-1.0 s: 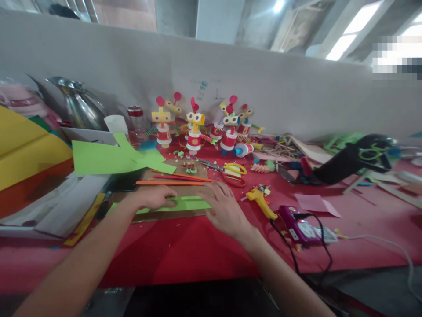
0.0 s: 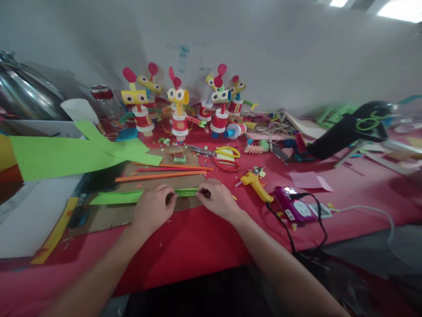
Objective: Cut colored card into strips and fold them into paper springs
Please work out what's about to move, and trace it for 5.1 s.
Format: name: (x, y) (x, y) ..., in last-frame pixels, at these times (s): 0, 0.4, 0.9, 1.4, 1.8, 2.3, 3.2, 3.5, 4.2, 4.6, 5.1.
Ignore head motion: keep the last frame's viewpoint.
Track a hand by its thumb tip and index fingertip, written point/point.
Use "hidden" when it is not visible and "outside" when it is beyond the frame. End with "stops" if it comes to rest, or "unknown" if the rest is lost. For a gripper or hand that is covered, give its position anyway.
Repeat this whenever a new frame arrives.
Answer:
left hand: (175, 194)/(174, 197) (173, 194)/(170, 197) (172, 194)/(173, 190) (173, 196)/(180, 192) (171, 197)/(180, 193) (170, 197)/(171, 197) (145, 202)/(140, 206) (124, 206)/(118, 213) (166, 209)/(167, 190) (164, 215)/(152, 194) (155, 212)/(150, 198)
right hand: (199, 194)/(199, 195) (200, 192)/(200, 195) (200, 190)/(201, 190) (199, 191)/(191, 189) (189, 204)/(181, 191) (186, 208)/(182, 195) (183, 214)/(175, 199) unknown

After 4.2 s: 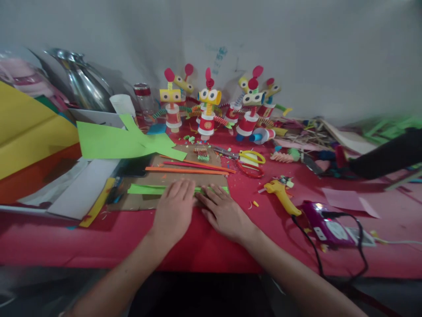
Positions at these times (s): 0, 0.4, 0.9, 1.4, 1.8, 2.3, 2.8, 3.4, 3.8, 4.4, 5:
narrow green card strip: (178, 190) (180, 192) (177, 191) (178, 192) (175, 190) (175, 188) (177, 182) (174, 181) (178, 180) (175, 186) (183, 185)
left hand: (188, 202)/(190, 185) (185, 208)/(176, 186) (178, 203)/(174, 189) (203, 193)/(201, 193) (207, 189)/(205, 192) (204, 187)/(203, 188) (204, 184)/(206, 186) (203, 183)/(204, 185) (204, 187)/(209, 187) (202, 187)/(204, 186) (202, 184)/(206, 185)
right hand: (204, 210)/(196, 195) (203, 210)/(196, 196) (203, 210)/(196, 195) (220, 192)/(216, 193) (220, 188)/(218, 189) (218, 188)/(221, 187) (223, 185)/(222, 188) (223, 182)/(220, 176) (219, 187)/(214, 187) (234, 181)/(227, 179) (216, 189)/(213, 190)

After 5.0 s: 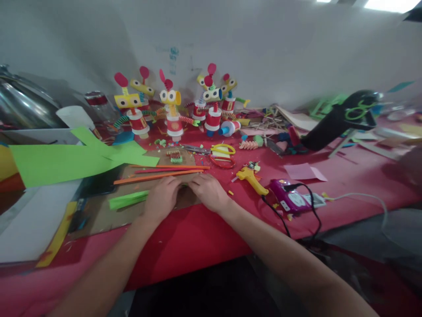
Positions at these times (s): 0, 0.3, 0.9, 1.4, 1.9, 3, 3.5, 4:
left hand: (177, 186)/(182, 185) (165, 189)/(171, 187) (166, 195)/(172, 190) (152, 194)/(160, 191) (134, 202)/(146, 194) (117, 214)/(131, 199) (138, 214)/(129, 197) (144, 212)/(143, 196)
right hand: (193, 188)/(191, 189) (192, 188)/(189, 188) (191, 189)/(184, 186) (178, 200)/(171, 189) (179, 198)/(172, 189) (180, 198)/(173, 188) (181, 198)/(171, 188) (177, 202)/(168, 192)

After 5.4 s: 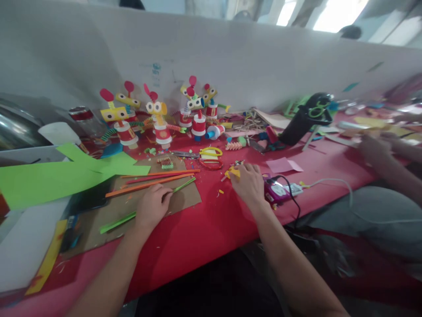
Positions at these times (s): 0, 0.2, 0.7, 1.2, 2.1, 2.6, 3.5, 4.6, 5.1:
narrow green card strip: (152, 206) (151, 206) (150, 207) (150, 209) (146, 209) (147, 208) (143, 195) (161, 183) (145, 161)
yellow hot glue gun: (236, 176) (236, 175) (217, 184) (207, 183) (201, 185) (205, 184) (232, 179) stops
left hand: (170, 193)/(172, 193) (171, 193)/(173, 191) (171, 192)/(173, 193) (171, 192)/(174, 193) (171, 192)/(174, 193) (170, 192)/(173, 193) (154, 184)/(158, 184) (151, 185)/(152, 176) (158, 179)/(161, 177)
right hand: (232, 172)/(234, 171) (237, 179)/(240, 173) (211, 187)/(214, 191) (201, 187)/(206, 196) (196, 189)/(204, 198) (198, 189)/(204, 199) (161, 179)/(162, 182) (171, 185)/(166, 188) (166, 183)/(164, 190)

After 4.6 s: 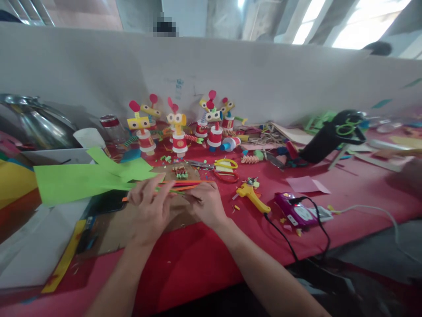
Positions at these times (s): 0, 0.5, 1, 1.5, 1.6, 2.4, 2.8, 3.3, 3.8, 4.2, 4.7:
narrow green card strip: (178, 193) (165, 170) (161, 174) (181, 196) (179, 198) (162, 202) (157, 202) (162, 218) (168, 214) stops
yellow hot glue gun: (251, 195) (251, 195) (251, 195) (251, 195) (251, 195) (251, 195) (251, 195) (251, 195) (251, 195) (250, 194) (241, 195)
left hand: (169, 194)/(170, 186) (176, 189)/(177, 187) (169, 189)/(170, 190) (171, 208)/(169, 212) (166, 210)/(164, 215) (177, 199)/(181, 192) (173, 198)/(176, 198) (180, 202)/(181, 205) (184, 207)/(188, 200) (184, 204)/(187, 199) (183, 205)/(186, 203)
right hand: (186, 196)/(182, 199) (183, 194)/(180, 200) (194, 183)/(194, 199) (184, 190)/(185, 199) (188, 186)/(189, 194) (193, 183)/(193, 195) (190, 196)/(182, 193) (196, 197)/(192, 197) (209, 198)/(202, 193) (252, 199)/(255, 187) (239, 205)/(240, 203)

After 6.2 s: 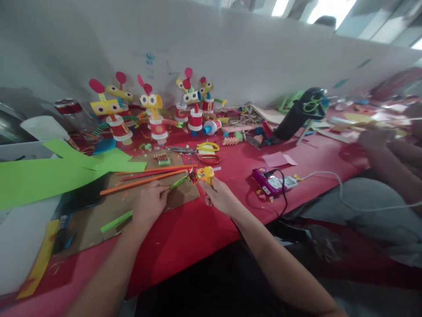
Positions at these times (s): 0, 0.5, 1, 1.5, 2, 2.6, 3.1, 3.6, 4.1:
narrow green card strip: (148, 203) (148, 203) (143, 205) (147, 204) (147, 205) (149, 202) (148, 198) (174, 158) (170, 162)
yellow hot glue gun: (204, 175) (202, 178) (198, 179) (171, 197) (179, 192) (227, 168) (238, 169) stops
left hand: (167, 190)/(170, 190) (167, 190)/(170, 191) (144, 206)/(150, 198) (132, 214)/(137, 209) (132, 214)/(137, 209) (133, 216)/(137, 205) (141, 202)/(145, 200) (159, 167)/(163, 169) (151, 173)/(155, 168)
right hand: (200, 180)/(208, 189) (197, 184)/(204, 193) (193, 186)/(200, 195) (168, 204)/(175, 211) (175, 200)/(180, 206) (223, 172)/(226, 174) (209, 179)/(202, 171) (168, 160)/(168, 162) (176, 158)/(178, 160)

